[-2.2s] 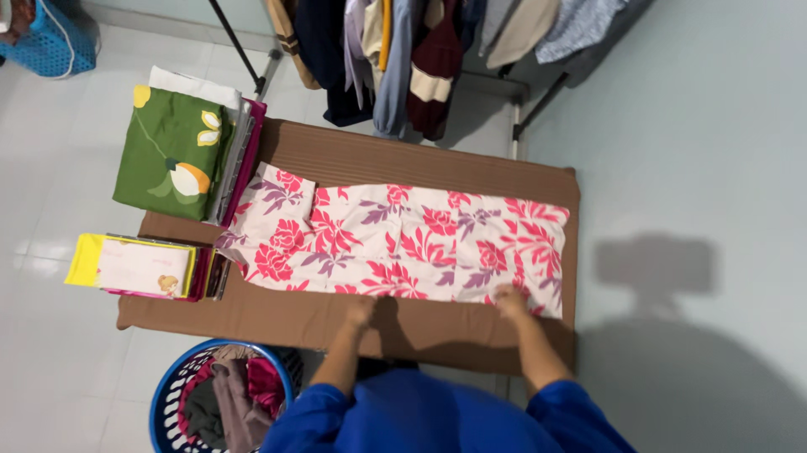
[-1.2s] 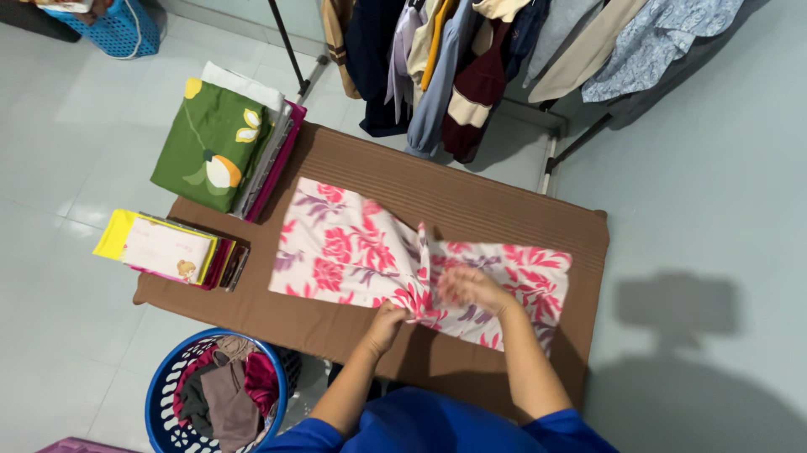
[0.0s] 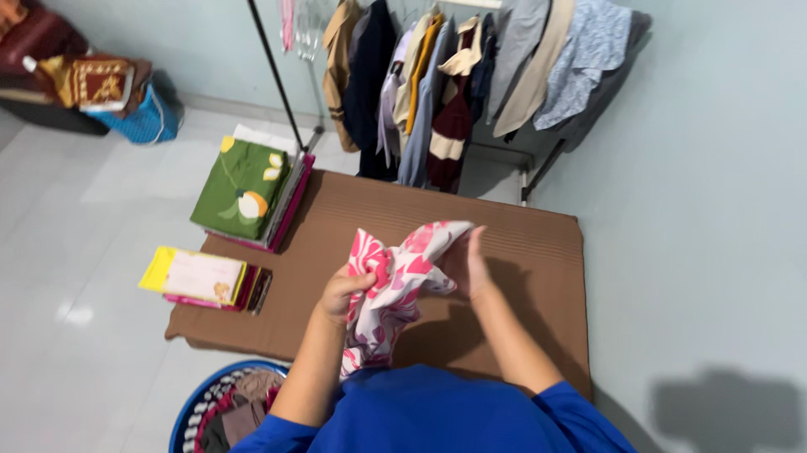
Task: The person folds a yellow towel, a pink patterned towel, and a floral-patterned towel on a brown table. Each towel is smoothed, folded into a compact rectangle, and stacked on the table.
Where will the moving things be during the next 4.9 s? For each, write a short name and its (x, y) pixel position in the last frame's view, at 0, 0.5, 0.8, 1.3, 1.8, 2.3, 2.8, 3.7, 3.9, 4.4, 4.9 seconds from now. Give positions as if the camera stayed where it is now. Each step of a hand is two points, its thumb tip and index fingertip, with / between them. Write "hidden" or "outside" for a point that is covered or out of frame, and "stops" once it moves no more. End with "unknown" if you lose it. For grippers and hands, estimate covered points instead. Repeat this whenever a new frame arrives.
white cloth with pink and purple floral pattern: (393, 279) (383, 275) (394, 264) (409, 237) (429, 229) (461, 182) (426, 278) (466, 305) (470, 307) (446, 268) (422, 257)
left hand: (371, 278)/(384, 254) (340, 220)/(347, 222) (324, 205)/(331, 209) (330, 180)/(335, 182) (358, 169)/(358, 172) (365, 149)/(371, 146) (378, 302)/(379, 304) (421, 281)/(423, 273) (401, 296)/(395, 291) (331, 226)/(337, 218) (298, 199)/(304, 193)
right hand: (482, 229)/(438, 226) (480, 250)/(448, 240) (499, 247)/(481, 237) (521, 236)/(524, 232) (532, 212)/(532, 212) (574, 210)/(579, 203) (476, 337)/(479, 337) (470, 281)/(463, 265) (526, 260)/(523, 249) (589, 289)/(577, 274) (547, 296)/(529, 286)

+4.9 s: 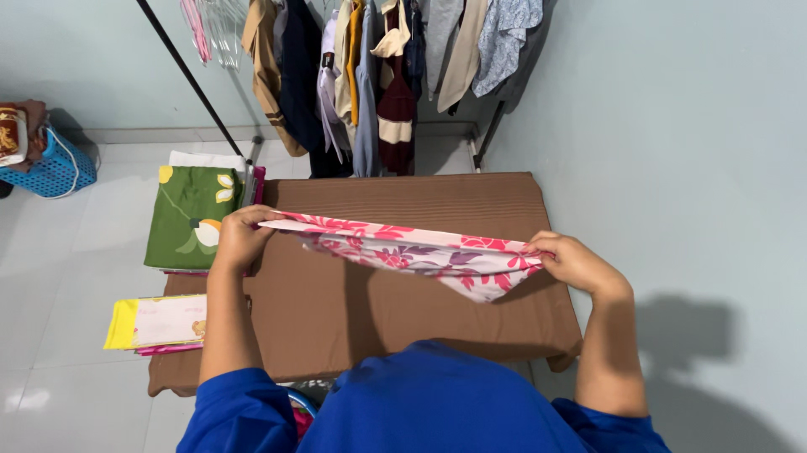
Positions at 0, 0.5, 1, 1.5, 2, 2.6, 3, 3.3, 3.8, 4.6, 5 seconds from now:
white cloth with pink and purple floral pattern: (416, 252) (406, 260) (416, 238) (426, 228) (425, 230) (429, 249) (409, 269) (399, 200) (398, 244) (403, 258) (403, 257)
left hand: (275, 226)/(280, 218) (277, 243)/(281, 238) (274, 236)/(277, 228) (290, 240)/(292, 231) (285, 237)/(286, 227) (288, 246)/(279, 215) (305, 242)/(303, 236) (277, 183)/(276, 178) (310, 291)/(310, 284) (329, 240)/(320, 241) (324, 228)/(317, 232)
right hand: (542, 257)/(523, 252) (549, 243)/(539, 236) (564, 206)/(569, 205) (594, 188)/(596, 186) (585, 193)/(588, 193) (587, 228)/(590, 229) (511, 231)/(515, 229) (520, 172)/(525, 170) (495, 283)/(491, 279) (471, 212)/(476, 222) (468, 206)/(472, 208)

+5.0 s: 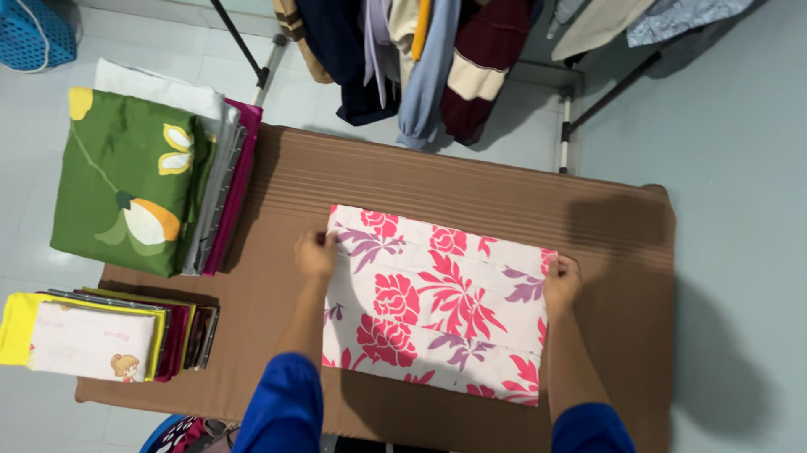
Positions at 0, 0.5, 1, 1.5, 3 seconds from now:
left hand: (335, 233)/(325, 235) (349, 211)/(343, 204) (332, 215)/(328, 213) (340, 207)/(334, 203) (403, 304)/(406, 277)
right hand: (551, 249)/(555, 251) (540, 250)/(544, 246) (545, 256)/(540, 252) (550, 257)/(554, 256) (418, 287)/(435, 266)

